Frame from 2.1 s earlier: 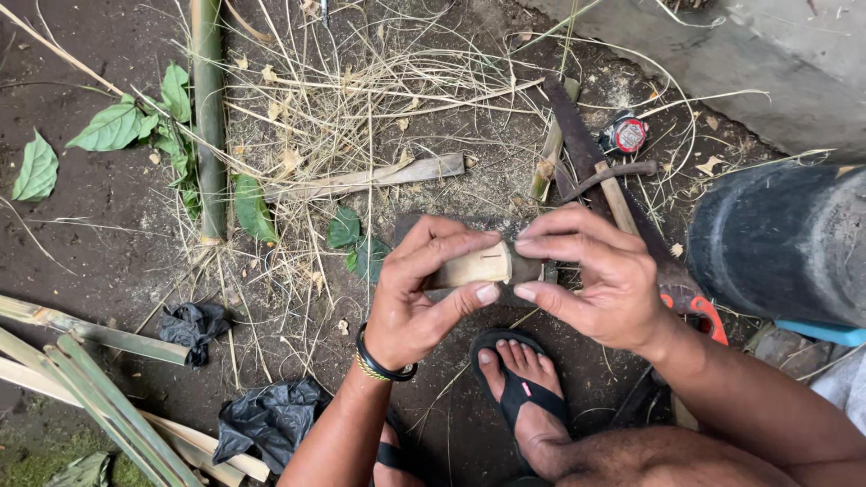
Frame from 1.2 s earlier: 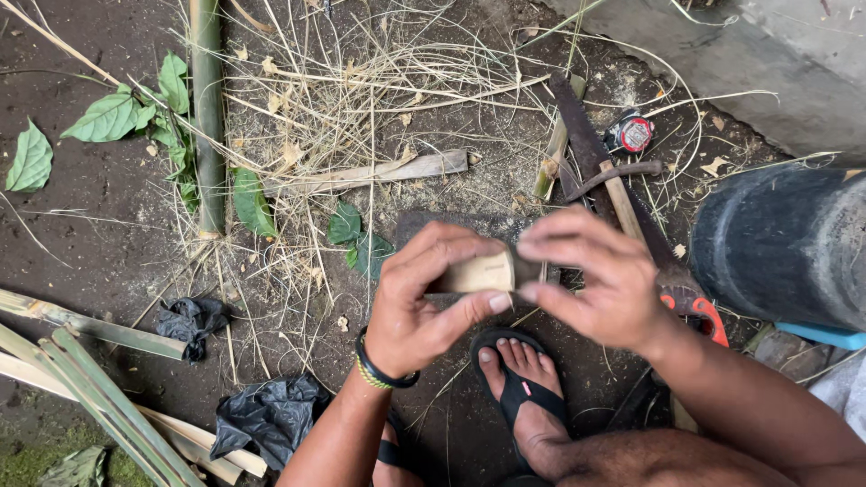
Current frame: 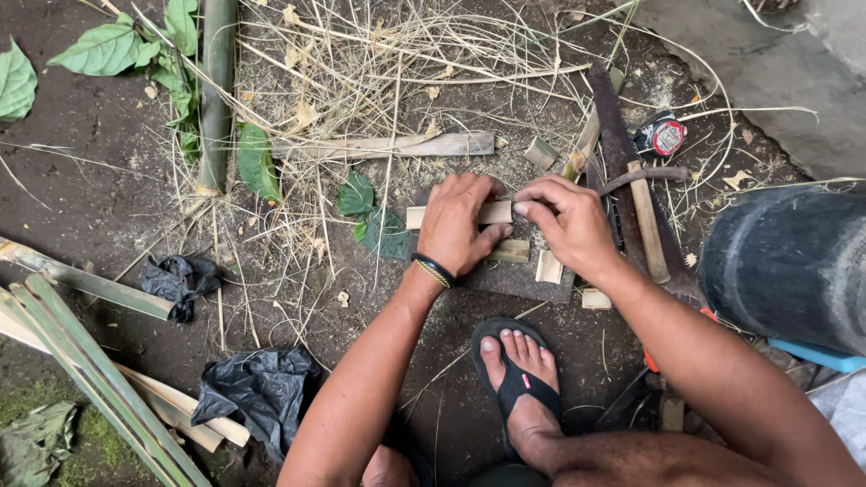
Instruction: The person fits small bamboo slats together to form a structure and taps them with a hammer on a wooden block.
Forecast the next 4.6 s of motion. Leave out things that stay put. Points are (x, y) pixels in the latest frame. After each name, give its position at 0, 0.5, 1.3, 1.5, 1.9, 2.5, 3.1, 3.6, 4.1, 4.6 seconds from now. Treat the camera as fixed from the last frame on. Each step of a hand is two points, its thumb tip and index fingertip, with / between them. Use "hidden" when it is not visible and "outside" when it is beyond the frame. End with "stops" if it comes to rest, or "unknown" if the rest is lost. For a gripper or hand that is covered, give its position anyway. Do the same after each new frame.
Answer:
left hand: (503, 231)/(496, 197) (506, 226)/(493, 197) (502, 220)/(494, 200) (504, 219)/(494, 202) (503, 223)/(497, 201) (503, 223)/(497, 201) (505, 224)/(500, 202) (504, 226)/(497, 202) (502, 226)/(498, 203) (504, 213)/(502, 204)
right hand: (523, 204)/(522, 197) (518, 205)/(516, 198) (519, 212)/(512, 202) (516, 209)/(513, 200) (518, 208)/(517, 203) (518, 210)/(518, 205) (518, 209)/(519, 205) (519, 212)/(519, 207) (519, 215)/(516, 208) (528, 221)/(513, 206)

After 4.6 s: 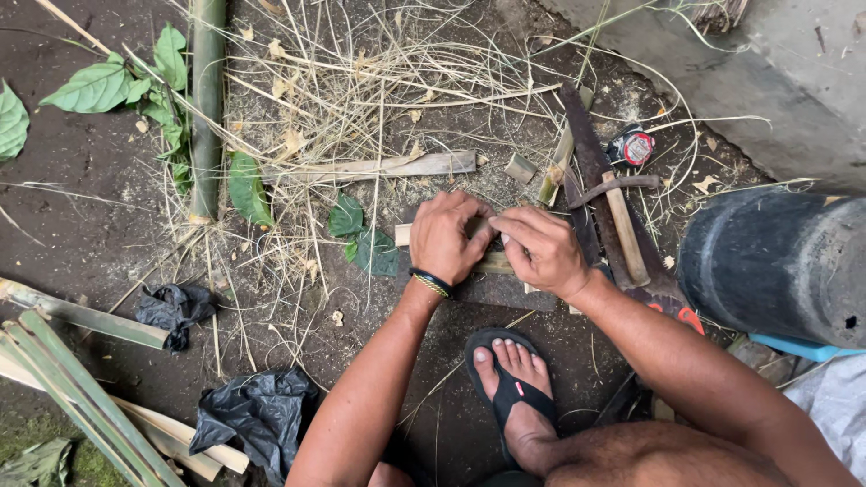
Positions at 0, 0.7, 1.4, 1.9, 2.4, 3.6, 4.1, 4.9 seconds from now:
wooden-handled hammer: (620, 216) (624, 208) (551, 257) (558, 265) (560, 259) (546, 256) (567, 271) (639, 200)
left hand: (489, 225)/(486, 217) (494, 227)/(487, 226) (491, 229)/(484, 223) (489, 229)/(482, 224) (497, 241)/(490, 207) (494, 241)/(486, 207) (495, 240)/(486, 207) (473, 225)/(470, 195)
right hand: (512, 232)/(497, 218) (623, 237)/(642, 220) (555, 283)/(559, 251) (549, 281)/(551, 251) (559, 283)/(569, 248) (545, 280)/(549, 250) (554, 284)/(567, 257) (640, 232)/(652, 202)

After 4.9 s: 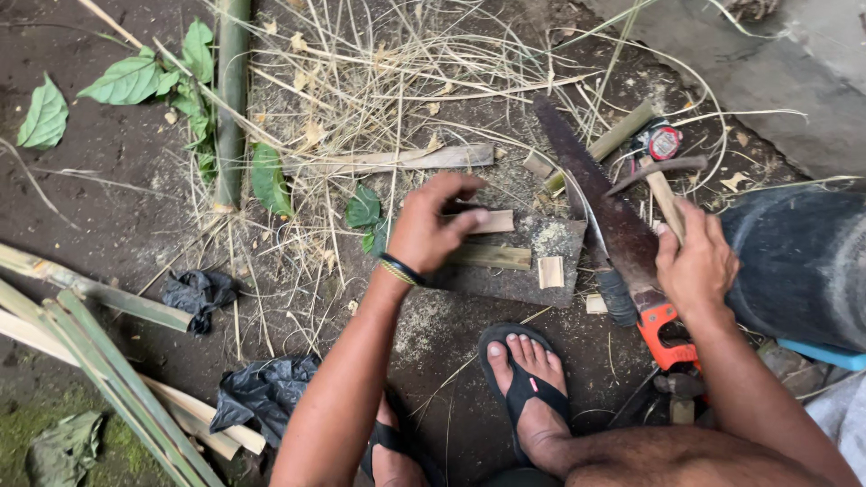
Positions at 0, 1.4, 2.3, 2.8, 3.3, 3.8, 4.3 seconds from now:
pale bamboo slat: (467, 223) (460, 219) (458, 220) (450, 190) (468, 237) (419, 230) (426, 242)
short grey-green bamboo piece: (539, 164) (539, 164) (539, 164) (529, 157) (518, 205) (486, 186) (532, 183)
rusty handsaw with orange handle: (616, 230) (617, 226) (637, 228) stops
left hand: (488, 220)/(485, 190) (417, 337)/(428, 319) (483, 232)/(482, 204) (462, 195)/(455, 168) (467, 214)/(481, 192) (408, 197)/(416, 187) (420, 208)/(429, 193)
right hand: (664, 231)/(678, 200) (626, 246)/(638, 225) (529, 184)/(526, 165) (524, 173)/(527, 144) (521, 220)/(519, 194) (505, 183)/(476, 170) (514, 179)/(527, 174)

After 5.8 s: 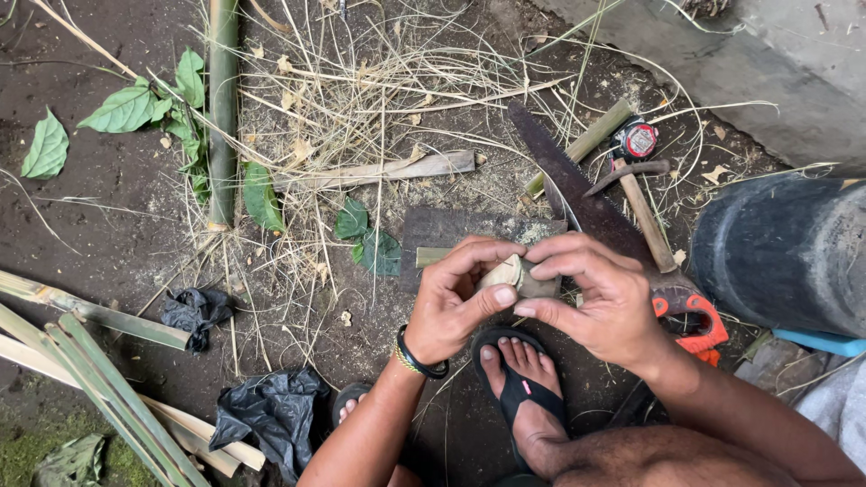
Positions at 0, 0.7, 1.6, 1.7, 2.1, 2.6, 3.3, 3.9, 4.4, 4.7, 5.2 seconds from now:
pale bamboo slat: (498, 276) (510, 313) (473, 295) (456, 279) (432, 245) stops
short grey-green bamboo piece: (539, 280) (556, 320) (538, 297) (525, 277) (494, 239) (492, 240) hidden hidden hidden hidden hidden
wooden-handled hammer: (636, 202) (636, 202) (636, 202) (636, 202) (636, 202) (636, 202) (637, 198) (631, 215) (580, 292) (551, 276) (592, 304)
left hand: (511, 291)/(518, 253) (522, 342)/(532, 293) (520, 325)/(522, 276) (509, 303)/(510, 261) (477, 249)/(485, 219) (479, 251)/(484, 221) (477, 249)/(488, 220) (484, 247)/(486, 219) (481, 246)/(487, 218) stops
right hand: (526, 307)/(533, 272) (541, 352)/(563, 313) (531, 323)/(545, 296) (523, 297)/(533, 278) (490, 255)/(506, 247) (493, 251)/(504, 242) (633, 224)/(652, 207) (632, 243)/(636, 231) (566, 300)/(568, 290) (566, 295)/(554, 282) (576, 301)/(588, 293)

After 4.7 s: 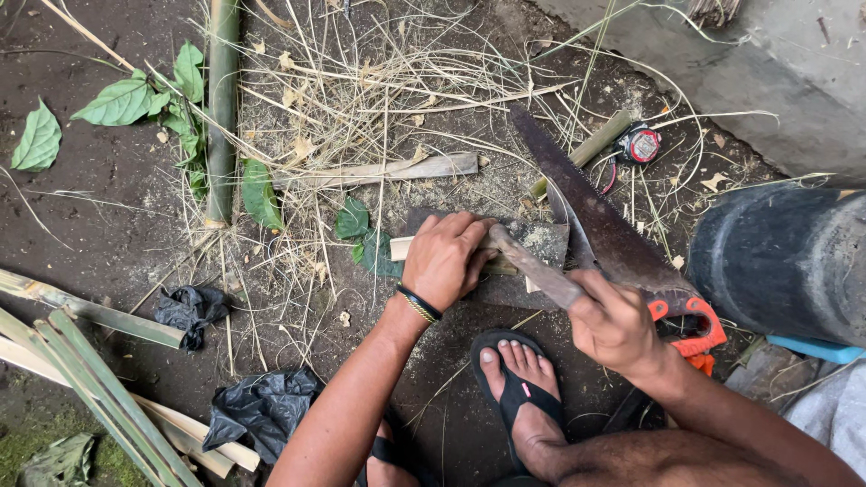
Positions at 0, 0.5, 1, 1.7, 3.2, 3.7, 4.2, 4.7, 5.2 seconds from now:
pale bamboo slat: (441, 246) (443, 245) (444, 248) (442, 249) (455, 232) (477, 266) (509, 269) (486, 283) (495, 236)
short grey-green bamboo piece: hidden hidden hidden hidden (489, 230) (513, 278) (534, 269) (525, 276) (548, 252)
wooden-handled hammer: (558, 281) (600, 310) (557, 277) (547, 274) (642, 222) (655, 211) (659, 223) stops
left hand: (483, 252)/(489, 222) (480, 253)/(489, 223) (486, 251)/(490, 224) (490, 251)/(489, 226) (473, 245)/(473, 208) (477, 290)/(493, 248) (510, 279)/(516, 251) (489, 274)/(493, 250) (424, 362)/(422, 353)
right hand: (571, 299)/(560, 287) (582, 306)/(595, 299) (569, 298)/(561, 284) (565, 297)/(554, 281) (639, 252)/(633, 233) (656, 240)/(671, 215) (531, 297)/(524, 239) (526, 304)/(508, 251) (543, 271)/(544, 229)

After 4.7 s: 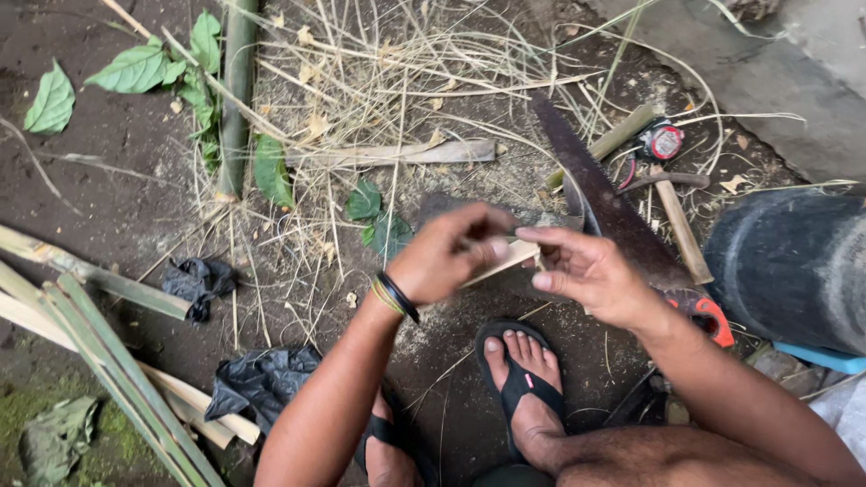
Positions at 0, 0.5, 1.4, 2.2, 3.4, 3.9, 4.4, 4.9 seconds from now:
pale bamboo slat: (498, 261) (510, 215) (468, 206) (466, 212) (466, 213) stops
short grey-green bamboo piece: (539, 257) (564, 234) (524, 223) (526, 220) (528, 220) (524, 222) hidden hidden
wooden-handled hammer: (677, 216) (677, 216) (677, 216) (677, 216) (677, 216) (677, 216) (673, 204) (614, 271)
left hand: (502, 252)/(508, 228) (429, 339)/(428, 330) (471, 299)/(482, 280) (507, 220)/(511, 217) (514, 229)/(522, 220) (513, 225)/(518, 209) (517, 223)/(519, 200) (516, 224)/(518, 200)
right hand: (538, 285)/(523, 230) (557, 254)/(561, 210) (514, 234)/(511, 207) (518, 231)/(518, 195) (521, 234)/(517, 197) (519, 237)/(519, 198) (661, 224)/(691, 202) (614, 288)/(617, 263)

